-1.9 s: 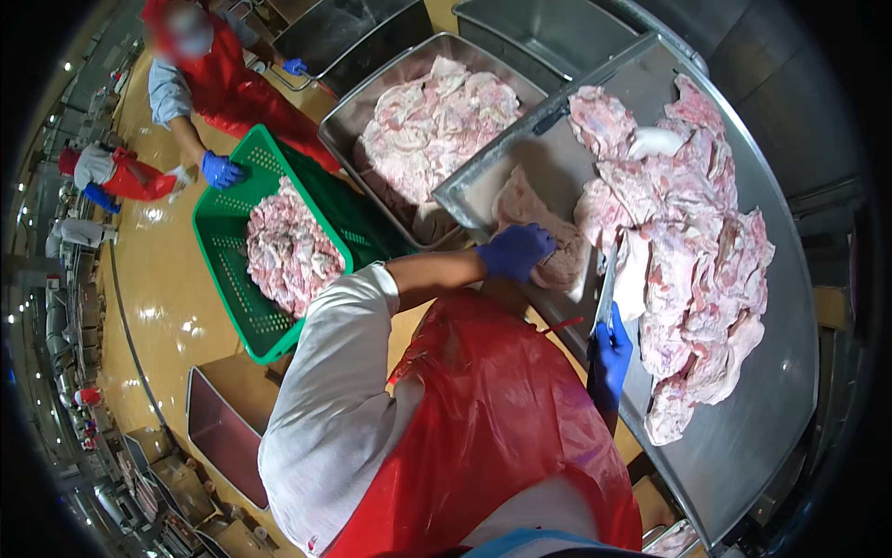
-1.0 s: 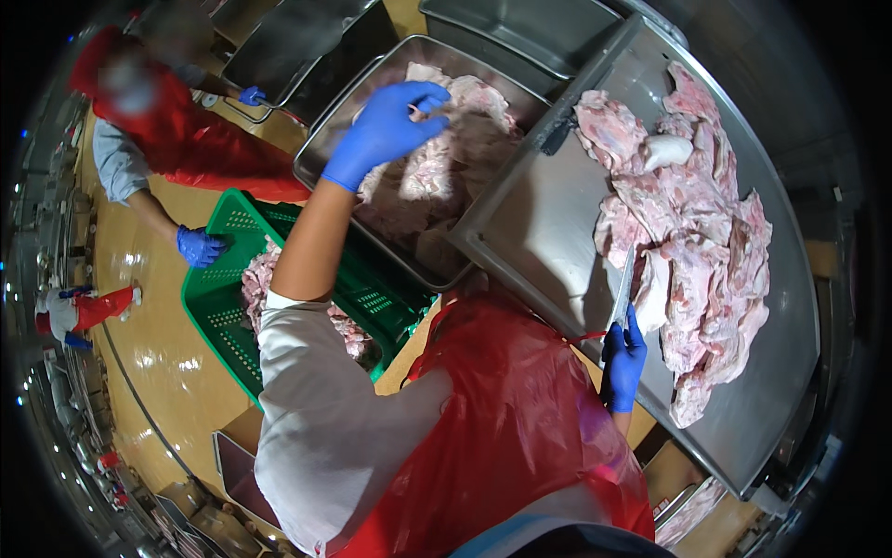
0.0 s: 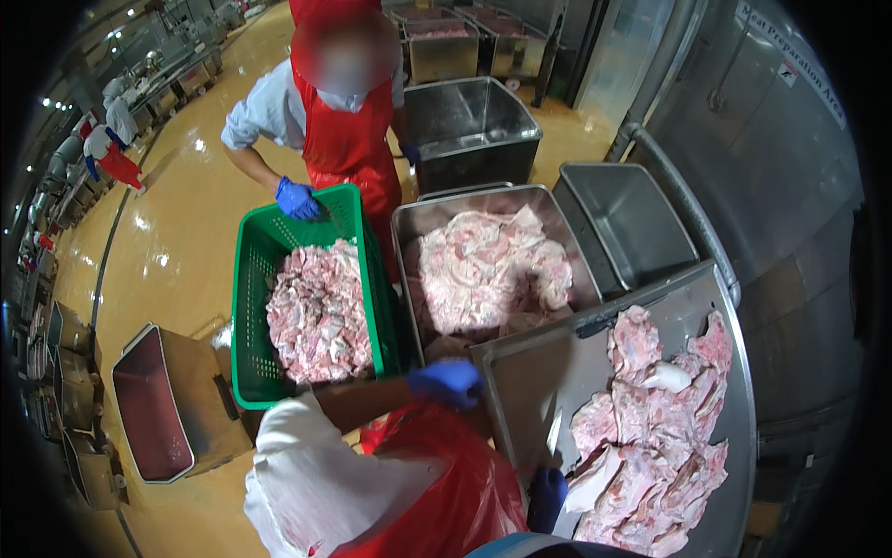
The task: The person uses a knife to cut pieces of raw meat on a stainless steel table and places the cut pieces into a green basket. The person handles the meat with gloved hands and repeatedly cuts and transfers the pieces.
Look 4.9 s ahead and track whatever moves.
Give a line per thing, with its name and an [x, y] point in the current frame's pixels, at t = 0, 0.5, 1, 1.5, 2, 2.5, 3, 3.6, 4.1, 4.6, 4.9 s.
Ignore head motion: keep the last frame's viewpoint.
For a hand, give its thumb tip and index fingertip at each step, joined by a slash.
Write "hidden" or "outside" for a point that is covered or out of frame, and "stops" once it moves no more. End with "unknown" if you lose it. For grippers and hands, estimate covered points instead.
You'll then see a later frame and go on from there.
knife with black handle: [552, 446] [558, 465] [544, 482] [537, 530] [559, 517] [564, 470] [541, 470] [514, 443] [513, 461] [529, 463] [531, 465]
flat slab of raw meat: [595, 423] [595, 423] [595, 423] [600, 422] [597, 409] [548, 411] [544, 409] [541, 408] stops
left hand: [472, 403]/[471, 396] [455, 425]/[441, 420] [513, 437]/[517, 427] [623, 418]/[639, 422] [573, 425]/[588, 425] [504, 416]/[516, 400] [505, 398]/[511, 391] [498, 401]/[498, 392] [465, 360]/[469, 352] [493, 383]/[496, 367] [525, 406]/[526, 394]
right hand: [544, 468]/[541, 480] [548, 486]/[548, 489] [529, 512]/[534, 510] [511, 545]/[522, 539] [535, 532]/[545, 527] [550, 497]/[559, 481] [535, 499]/[549, 478] [516, 470]/[522, 450] [513, 494]/[513, 470] [525, 494]/[538, 473] [524, 496]/[537, 474]

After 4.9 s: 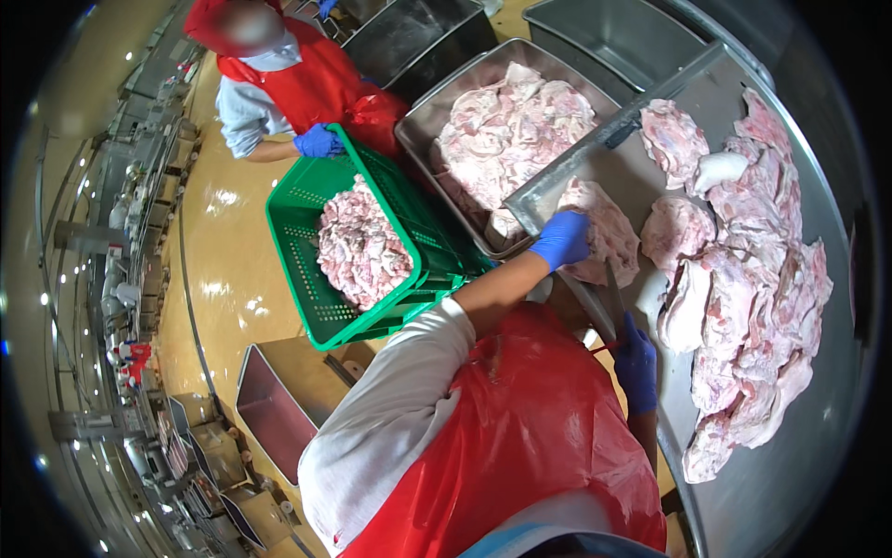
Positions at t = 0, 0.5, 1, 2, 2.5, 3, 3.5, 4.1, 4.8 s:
knife with black handle: [616, 304] [621, 304] [607, 275] [602, 255] [637, 284] [634, 278] [607, 319] [633, 324] [618, 253]
flat slab of raw meat: [598, 233] [593, 241] [591, 247] [555, 234] [596, 247] [591, 257] [597, 259] [598, 260] [590, 257]
left hand: [586, 242]/[583, 230] [591, 255]/[589, 245] [570, 253]/[573, 236] [557, 235]/[563, 237] [626, 256]/[622, 251] [593, 258]/[593, 253] [571, 257]/[571, 248] [574, 263]/[579, 250] [584, 264]/[573, 253]
right hand: [623, 342]/[626, 312] [627, 341]/[633, 313] [614, 309]/[616, 283] [599, 281]/[607, 250] [635, 306]/[642, 275] [618, 316]/[636, 286] [611, 351]/[618, 319] [633, 363]/[640, 328] [622, 288]/[628, 251]

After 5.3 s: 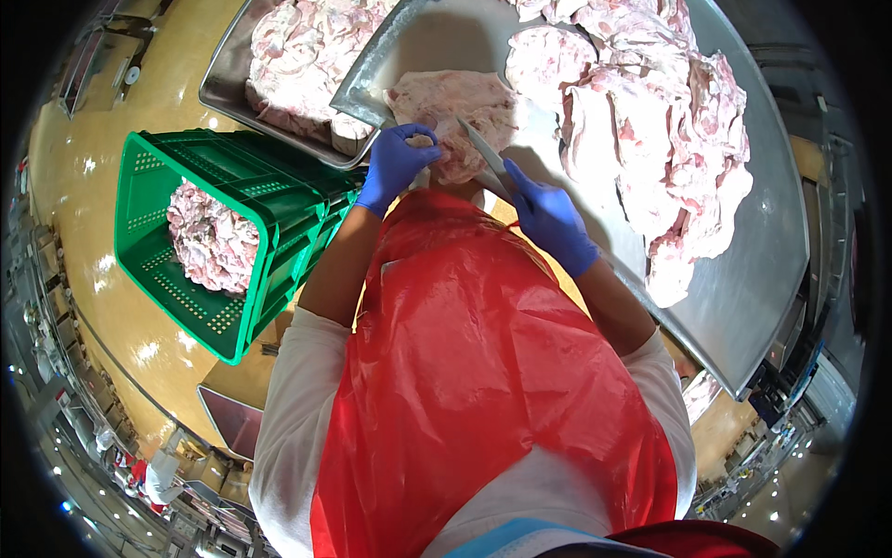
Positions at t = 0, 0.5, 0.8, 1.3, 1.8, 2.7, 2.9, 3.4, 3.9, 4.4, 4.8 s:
knife with black handle: [491, 156] [506, 172] [438, 139] [415, 152] [398, 165] [541, 165] [530, 170] [517, 145] [464, 168] [427, 163] [501, 163]
flat slab of raw meat: [453, 119] [452, 120] [452, 115] [449, 120] [455, 123] [459, 91] [456, 93] [455, 74] [445, 107] [443, 111] [443, 114]
small meat trimming: hidden [406, 170] [402, 179] [389, 198] [380, 206] hidden hidden hidden [409, 167] [401, 173] [193, 248]
left hand: [438, 153]/[434, 146] [424, 176]/[417, 170] [421, 184]/[415, 179] [410, 198]/[400, 199] [404, 209]/[394, 204] [445, 141]/[441, 132] [447, 147]/[438, 135] [431, 123]/[420, 118] [418, 159]/[413, 153] [411, 164]/[405, 158] [211, 236]/[197, 227]
right hand: [517, 199]/[507, 161] [548, 204]/[518, 169] [486, 169]/[457, 138] [474, 170]/[441, 153] [444, 194]/[415, 171] [557, 204]/[558, 166] [548, 209]/[545, 172] [537, 194]/[532, 156] [511, 204]/[484, 172] [466, 190]/[440, 161] [537, 203]/[522, 169]

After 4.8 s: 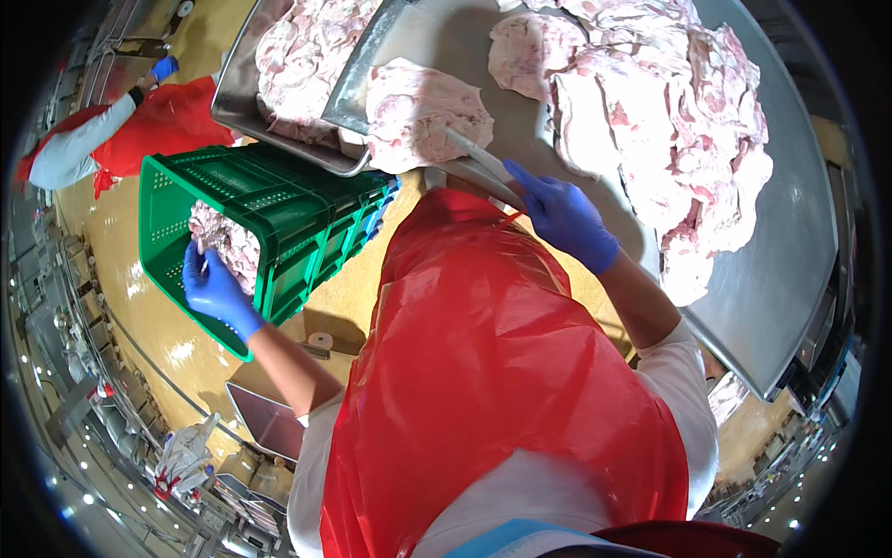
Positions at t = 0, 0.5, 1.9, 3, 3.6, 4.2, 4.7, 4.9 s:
knife with black handle: [488, 160] [536, 149] hidden [465, 106] [427, 145] [531, 155] [528, 153] [553, 177]
flat slab of raw meat: [425, 116] [431, 115] [462, 126] [460, 137] [451, 110] [454, 129] [392, 69] [320, 5]
left hand: [219, 243]/[207, 235] [394, 115]/[382, 89] [462, 118]/[460, 121] [455, 125]/[445, 120] [378, 92]/[368, 82] [430, 171]/[431, 172] [350, 68]/[346, 47] [303, 33]/[283, 19]
right hand: [528, 200]/[510, 165] [544, 194]/[545, 155] [520, 118]/[507, 96] [485, 114]/[465, 103] [467, 147]/[448, 135] [547, 179]/[538, 147] [537, 196]/[544, 166] [546, 224]/[563, 192]

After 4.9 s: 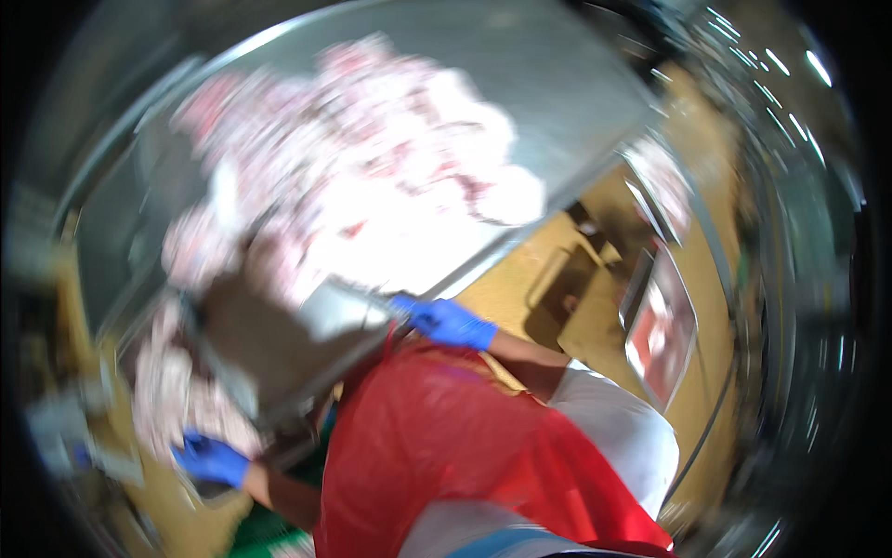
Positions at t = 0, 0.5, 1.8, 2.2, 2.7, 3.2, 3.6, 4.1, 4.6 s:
knife with black handle: [382, 303] [433, 299] [369, 312] [356, 315] [272, 363] [361, 335] [371, 320] [400, 291] [392, 288]
rounded slab of raw meat: [275, 262] [281, 265] [294, 336] [295, 337] [293, 333] [293, 340] [293, 340] [280, 350] [192, 385]
left hand: [191, 418]/[172, 422] [257, 248]/[250, 251] [273, 355]/[268, 361] [274, 363]/[270, 364] [273, 367]/[266, 367] [243, 489]/[231, 487] [258, 423]/[239, 423] [272, 358]/[247, 350] [176, 381]/[175, 387]
right hand: [416, 324]/[397, 299] [454, 328]/[445, 299] [395, 312]/[370, 304] [390, 321]/[363, 308] [294, 359]/[271, 352] [384, 328]/[356, 323] [399, 317]/[373, 308] [434, 305]/[415, 285] [422, 303]/[405, 283]

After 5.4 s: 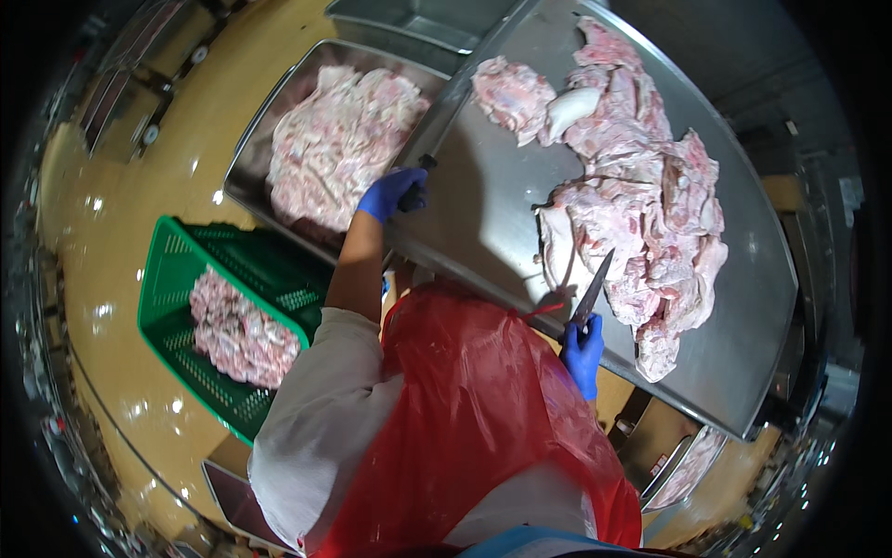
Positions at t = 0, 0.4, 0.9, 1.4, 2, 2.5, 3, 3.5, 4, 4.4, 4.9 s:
knife with black handle: [590, 297] [556, 237] [469, 221] [678, 207] [726, 264] [702, 286] [608, 275] [684, 273] [699, 315] [769, 263] [585, 290]
honing steel with black handle: [449, 126] [432, 195] [587, 177] [651, 180] [702, 196] [704, 258] [625, 171] [671, 227] [624, 185] [692, 231] [611, 173]
left hand: [421, 168]/[424, 186] [418, 264]/[407, 258] [489, 267]/[477, 251] [521, 233]/[518, 213] [552, 202]/[560, 193] [539, 219]/[551, 208] [497, 185]/[498, 179] [554, 227]/[550, 219] [505, 201]/[496, 198] [543, 199]/[549, 188] [489, 196]/[492, 180]
right hand: [570, 324]/[578, 319] [555, 269]/[558, 262] [513, 200]/[516, 187] [653, 221]/[652, 214] [728, 274]/[723, 268] [680, 282]/[683, 280] [616, 294]/[618, 285] [641, 249]/[643, 247] [678, 314]/[692, 314] [727, 275]/[729, 268] [604, 303]/[606, 298]

